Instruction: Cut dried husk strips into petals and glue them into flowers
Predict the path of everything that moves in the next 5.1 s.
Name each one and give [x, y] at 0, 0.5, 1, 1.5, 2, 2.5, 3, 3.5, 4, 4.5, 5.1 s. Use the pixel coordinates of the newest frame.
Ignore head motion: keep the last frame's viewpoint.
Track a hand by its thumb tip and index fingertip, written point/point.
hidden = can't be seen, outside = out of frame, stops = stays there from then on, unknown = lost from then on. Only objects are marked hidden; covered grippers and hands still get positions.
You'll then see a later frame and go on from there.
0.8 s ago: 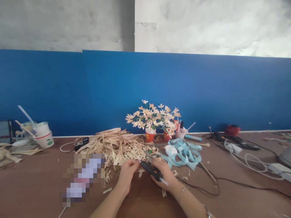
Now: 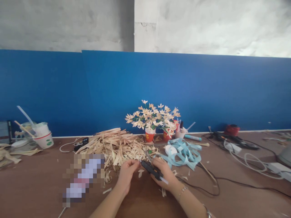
black hot glue gun: [151, 170] [150, 170] [151, 170] [192, 158] [197, 165] [205, 173] stops
cut husk petal: [140, 175] [140, 175] [140, 175] [140, 175] [140, 175] [140, 176] [141, 161] [141, 163] hidden hidden hidden
left hand: [140, 162]/[138, 167] [140, 162]/[139, 166] [139, 166]/[140, 170] [137, 159]/[136, 162] [137, 159]/[136, 160] [137, 160]/[137, 161] [138, 162]/[138, 165] [139, 165]/[139, 169] stops
right hand: [154, 174]/[154, 173] [154, 175]/[154, 173] [153, 173]/[153, 170] [192, 167]/[194, 161] [185, 165]/[183, 163] [143, 174]/[142, 174] [144, 162]/[141, 163] [145, 163]/[142, 164] [145, 164]/[143, 166] [146, 163]/[144, 165] [144, 164]/[142, 160]

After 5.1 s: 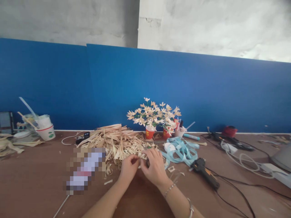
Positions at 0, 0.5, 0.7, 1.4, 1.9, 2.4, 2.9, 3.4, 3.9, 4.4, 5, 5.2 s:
right hand: [144, 159]/[142, 155] [145, 157]/[147, 162] [145, 158]/[148, 162] [145, 159]/[148, 163] [143, 158]/[145, 165] [144, 158]/[146, 165] [144, 158]/[146, 164] [144, 158]/[146, 160] [146, 153]/[145, 154] [146, 155]/[148, 161] [146, 156]/[148, 162] [147, 151]/[147, 158]

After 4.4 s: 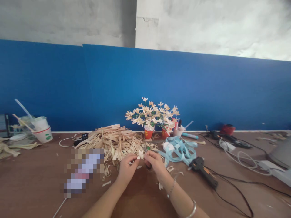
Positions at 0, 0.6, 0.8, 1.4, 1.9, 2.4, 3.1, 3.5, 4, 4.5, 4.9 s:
black hot glue gun: [200, 169] [200, 169] [200, 169] [198, 165] [207, 156] [149, 164] stops
right hand: [144, 156]/[147, 161] [145, 156]/[147, 162] [146, 151]/[146, 158] [205, 173]/[205, 169] [203, 158]/[207, 158] [153, 168]/[152, 166] stops

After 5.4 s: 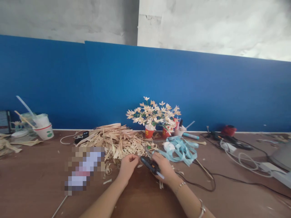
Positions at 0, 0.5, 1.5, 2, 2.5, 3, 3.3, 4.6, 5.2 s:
black hot glue gun: [150, 165] [150, 165] [154, 163] [189, 159] [203, 171] stops
cut husk petal: [140, 166] [140, 166] [140, 166] [140, 166] [140, 166] [140, 163] [143, 159] [143, 156] hidden
right hand: [154, 169]/[153, 166] [155, 170]/[153, 166] [158, 166]/[156, 162] [187, 167]/[187, 162] [179, 161]/[176, 162] [142, 165]/[140, 165] [143, 161]/[142, 158] [146, 157]/[144, 158] [146, 157]/[144, 158]

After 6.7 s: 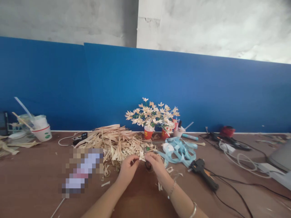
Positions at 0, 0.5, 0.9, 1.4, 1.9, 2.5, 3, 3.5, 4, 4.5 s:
small husk flower: [142, 157] [140, 158] [140, 158] [141, 160] [142, 161] [145, 168] [143, 163] [141, 161] [142, 163] [145, 171]
left hand: [139, 160]/[141, 161] [138, 163]/[140, 161] [137, 163]/[138, 163] [139, 163]/[141, 164] [139, 164]/[140, 165] [145, 169]/[143, 171] [141, 165]/[140, 168] [140, 163]/[139, 166] [142, 163]/[140, 166] [147, 173]/[144, 175]
right hand: [145, 156]/[147, 162] [143, 157]/[146, 165] [143, 158]/[146, 165] [144, 157]/[145, 160] [144, 160]/[147, 164] [144, 163]/[144, 164] [144, 159]/[145, 159] [143, 161]/[147, 165] [144, 159]/[144, 157] [144, 168]/[145, 168]

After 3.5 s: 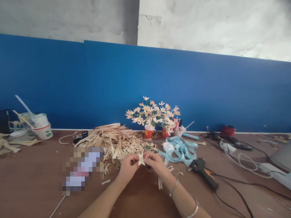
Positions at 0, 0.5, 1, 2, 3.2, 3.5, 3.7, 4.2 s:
small husk flower: [141, 160] [142, 162] [146, 170] [141, 160] [140, 159] [140, 158] [141, 159] [158, 145]
left hand: [140, 162]/[139, 164] [142, 162]/[140, 165] [147, 172]/[144, 173] [138, 162]/[140, 163] [138, 161]/[140, 163] [138, 162]/[140, 161] [139, 161]/[140, 160] [138, 157]/[138, 159]
right hand: [144, 159]/[147, 164] [145, 158]/[144, 156] [144, 167]/[145, 167] [144, 163]/[145, 165] [144, 158]/[146, 162] [144, 159]/[146, 163] [144, 159]/[146, 163] [161, 146]/[160, 149]

